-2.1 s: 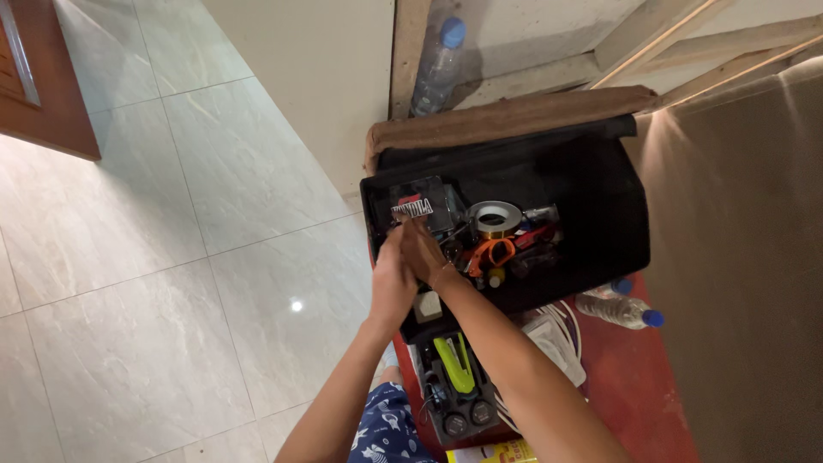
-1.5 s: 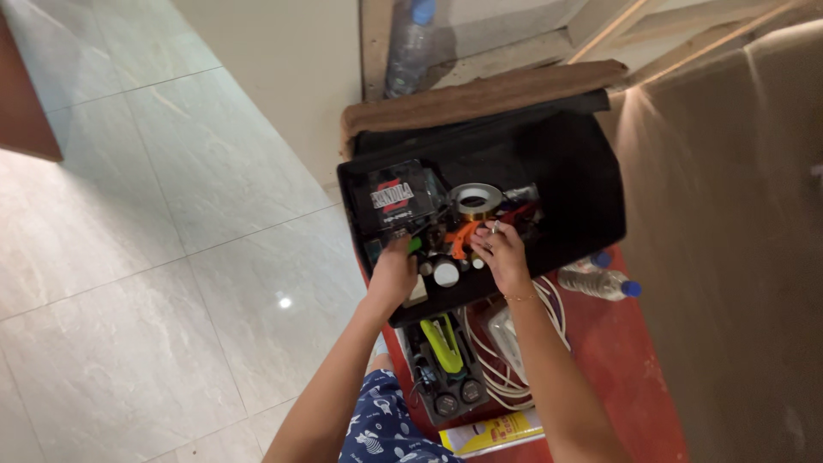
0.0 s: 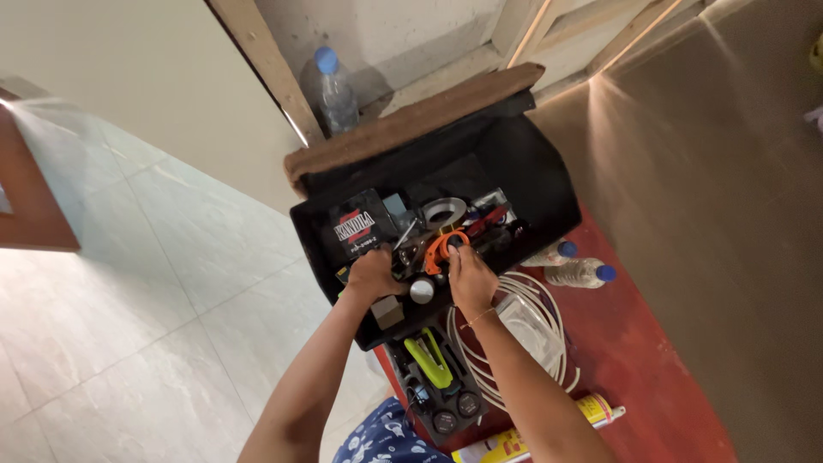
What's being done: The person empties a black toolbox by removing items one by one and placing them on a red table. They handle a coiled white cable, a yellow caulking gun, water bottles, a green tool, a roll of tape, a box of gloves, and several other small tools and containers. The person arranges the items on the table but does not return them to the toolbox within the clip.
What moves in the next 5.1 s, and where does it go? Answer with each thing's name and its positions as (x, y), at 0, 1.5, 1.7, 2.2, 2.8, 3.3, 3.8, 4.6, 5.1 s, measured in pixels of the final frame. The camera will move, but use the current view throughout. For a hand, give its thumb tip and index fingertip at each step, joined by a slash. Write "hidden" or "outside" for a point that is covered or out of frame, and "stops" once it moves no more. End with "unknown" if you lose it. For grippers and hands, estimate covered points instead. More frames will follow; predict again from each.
green-handled tin snips: (396, 261) outside outside (531, 401) (530, 346) (529, 416) outside outside (475, 423)
red-handled screwdriver: (404, 238) outside outside (535, 440) (516, 323) (534, 388) (461, 451) (457, 431) (429, 435)
clear spray bottle with black nozzle: (455, 244) (611, 414) (632, 432) (601, 327) (582, 303) stops
yellow and purple tube: (530, 433) (530, 433) (530, 433) (530, 433) (530, 433) (530, 433) (530, 433) outside outside
metal rod with white handle: (547, 445) (547, 445) (547, 445) (547, 445) (547, 445) (547, 445) (547, 445) outside outside
left hand: (402, 292)/(387, 257) outside outside (547, 422)/(528, 391) (543, 371)/(526, 351) (539, 432)/(526, 404) outside (451, 444)/(453, 434) (459, 421)/(463, 401)
right hand: (452, 250)/(459, 258) (630, 415)/(593, 389) (622, 438)/(623, 409) (583, 329)/(605, 326) (573, 316)/(598, 314) (549, 401)/(537, 395) (516, 437)/(502, 435) (494, 451)/(487, 448) (480, 421)/(476, 418)

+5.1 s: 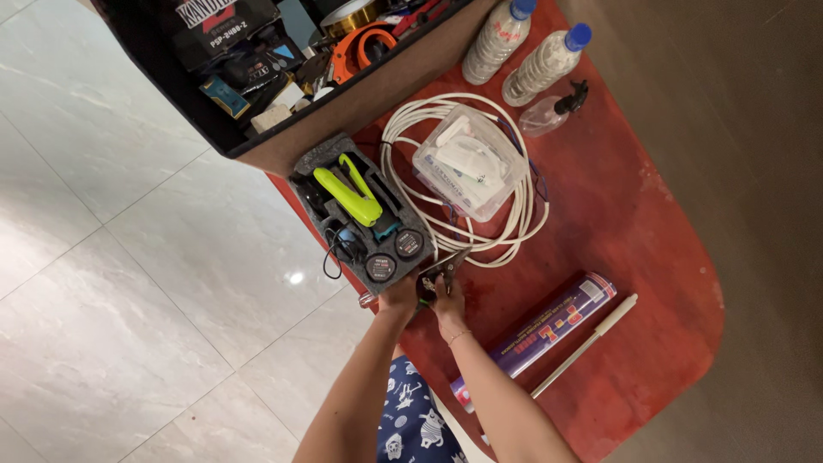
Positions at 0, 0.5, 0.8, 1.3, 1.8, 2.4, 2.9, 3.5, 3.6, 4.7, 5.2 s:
green-handled tin snips: (432, 279) (421, 285) (421, 282) (428, 290) (412, 298) stops
red-handled screwdriver: (379, 295) (400, 280) (403, 276) (384, 304) (392, 292) hidden hidden hidden hidden (320, 263) (320, 263)
black Kandila box: (216, 18) (216, 18) (216, 18) (216, 18) (216, 18) (216, 18) (216, 18) (223, 13) (224, 14) outside (521, 114)
left hand: (413, 277)/(416, 255) (400, 329)/(382, 279) (403, 329)/(386, 281) (417, 317)/(406, 291) (397, 318)/(394, 286) (372, 218)/(366, 192) (267, 88)/(256, 60) (285, 100)/(272, 81) (286, 100)/(273, 82) (272, 45)/(259, 11) (460, 159)/(440, 121)
right hand: (438, 276)/(434, 275) (453, 292)/(443, 290) (451, 280)/(445, 273) (448, 274)/(448, 271) (414, 269)/(420, 265) (391, 184)/(397, 171) (278, 43)/(298, 10) (270, 46)/outside (271, 44)/outside outside (519, 160)/(603, 64)

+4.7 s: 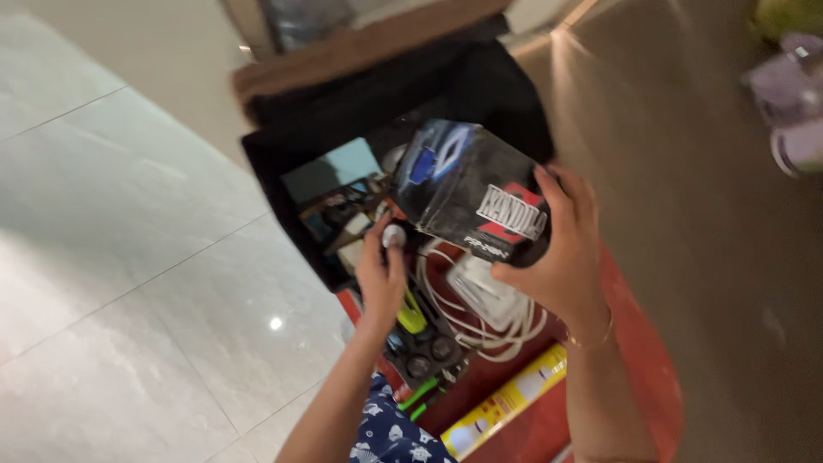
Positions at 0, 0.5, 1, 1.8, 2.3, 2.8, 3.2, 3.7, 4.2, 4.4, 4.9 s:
black Kandila box: (476, 195) (556, 280) (525, 283) (536, 280) stops
gold tape roll with white sides: (413, 164) (413, 164) (413, 164) (413, 164) (405, 165) (415, 151) (462, 307) (494, 358) (471, 353) (470, 364) (470, 364)
left hand: (393, 238)/(386, 213) (504, 302)/(488, 267) (483, 306)/(467, 273) (404, 220)/(396, 192) (385, 217)/(369, 190) (386, 211)/(372, 193) (434, 337)/(429, 322) (456, 369)/(450, 357) (443, 372)/(439, 358) (444, 355)/(438, 337) (365, 249)/(359, 231)
right hand: (494, 257)/(534, 171) (563, 332)/(624, 280) (517, 329)/(564, 276) (404, 201)/(394, 184) (405, 184)/(401, 174) (426, 203)/(417, 177) (474, 375)/(470, 350) (486, 388)/(490, 374) (450, 371)/(453, 356) (454, 365)/(463, 348) (398, 227)/(394, 209)

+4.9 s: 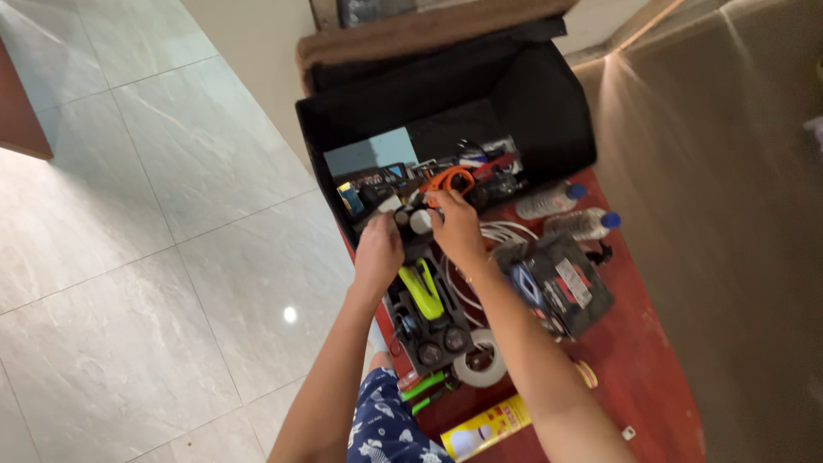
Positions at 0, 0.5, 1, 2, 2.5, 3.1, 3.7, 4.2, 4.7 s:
orange tape dispenser: (449, 183) (425, 195) (428, 177) (475, 304) (462, 249) (455, 258) stops
slim black printed box: (377, 179) (377, 179) (377, 179) (377, 179) (377, 179) (377, 179) (365, 189) (367, 152) (341, 174)
small blue and gold box: (351, 198) (351, 198) (351, 198) (351, 198) (351, 198) (351, 198) (351, 198) (351, 198) (369, 207)
left hand: (395, 228)/(391, 210) (396, 217)/(388, 209) (394, 220)/(383, 208) (469, 320)/(457, 297) (445, 297)/(427, 273) (418, 255)/(406, 237) (400, 254)/(397, 255) stops
right hand: (430, 211)/(428, 193) (443, 199)/(424, 179) (443, 162)/(439, 156) (488, 319)/(477, 311) (463, 247)/(457, 242) (466, 247)/(475, 232) (393, 196)/(372, 172) (374, 177)/(381, 165) (363, 196)/(355, 181)

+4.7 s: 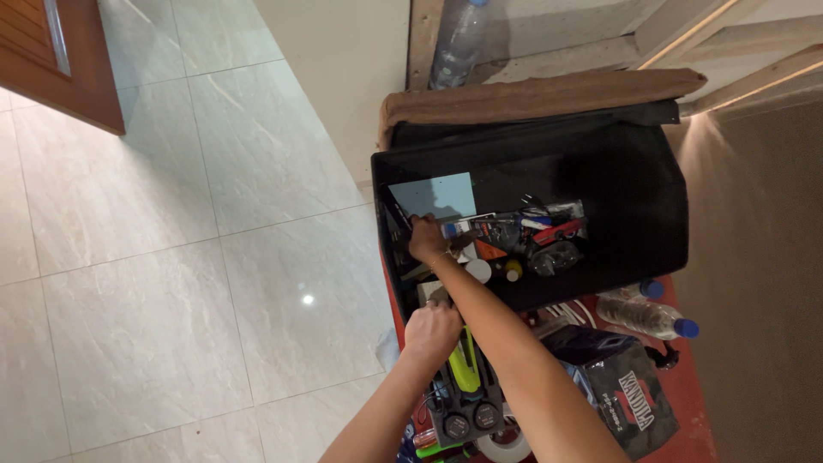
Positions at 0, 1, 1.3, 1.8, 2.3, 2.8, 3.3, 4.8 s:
slim black printed box: (399, 212) (559, 319) outside outside (527, 462) (482, 449) (474, 450) (474, 450)
small blue and gold box: (424, 267) (487, 322) (462, 403) outside hidden hidden hidden hidden
left hand: (449, 322)/(448, 319) (513, 376)/(506, 323) outside/(493, 434) outside outside outside/(449, 452) (442, 444)/(445, 420) (470, 343)/(470, 304)
right hand: (417, 237)/(412, 220) (521, 367)/(517, 326) outside outside outside/(514, 460) (482, 450)/(475, 444) (509, 454)/(523, 444) (452, 261)/(434, 247)

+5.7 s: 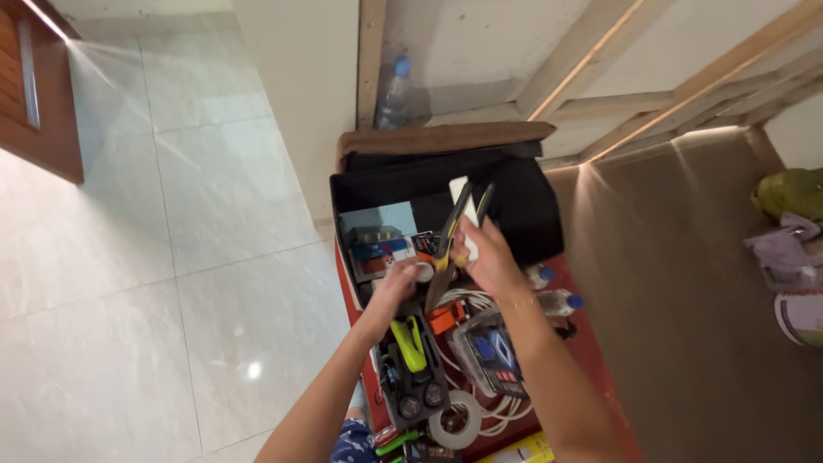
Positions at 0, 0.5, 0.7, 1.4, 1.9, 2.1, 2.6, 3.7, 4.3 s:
black and yellow shears: (453, 242) (474, 333) (450, 361) (473, 454) (462, 429) (460, 431) (466, 405) stops
flat white bar: (464, 216) (482, 307) (516, 365) (489, 442) hidden hidden hidden (458, 362) (458, 362)
white cylindrical bottle: (423, 271) (423, 271) (423, 271) (423, 271) (423, 271) (423, 271) (423, 271) (423, 245) (386, 246)
left hand: (418, 273)/(419, 262) (469, 380)/(466, 343) (452, 401)/(450, 383) (423, 448)/(411, 438) (381, 462)/(379, 456) (386, 459)/(387, 455) (427, 346)/(429, 332) (412, 267)/(390, 237) (408, 250)/(385, 238)
right hand: (466, 219)/(460, 215) (482, 335)/(500, 296) (519, 388)/(510, 365) (477, 446)/(476, 454) (465, 413)/(461, 434) (464, 418)/(457, 428) (441, 354)/(434, 337) (425, 258)/(421, 236) (436, 283)/(427, 261)

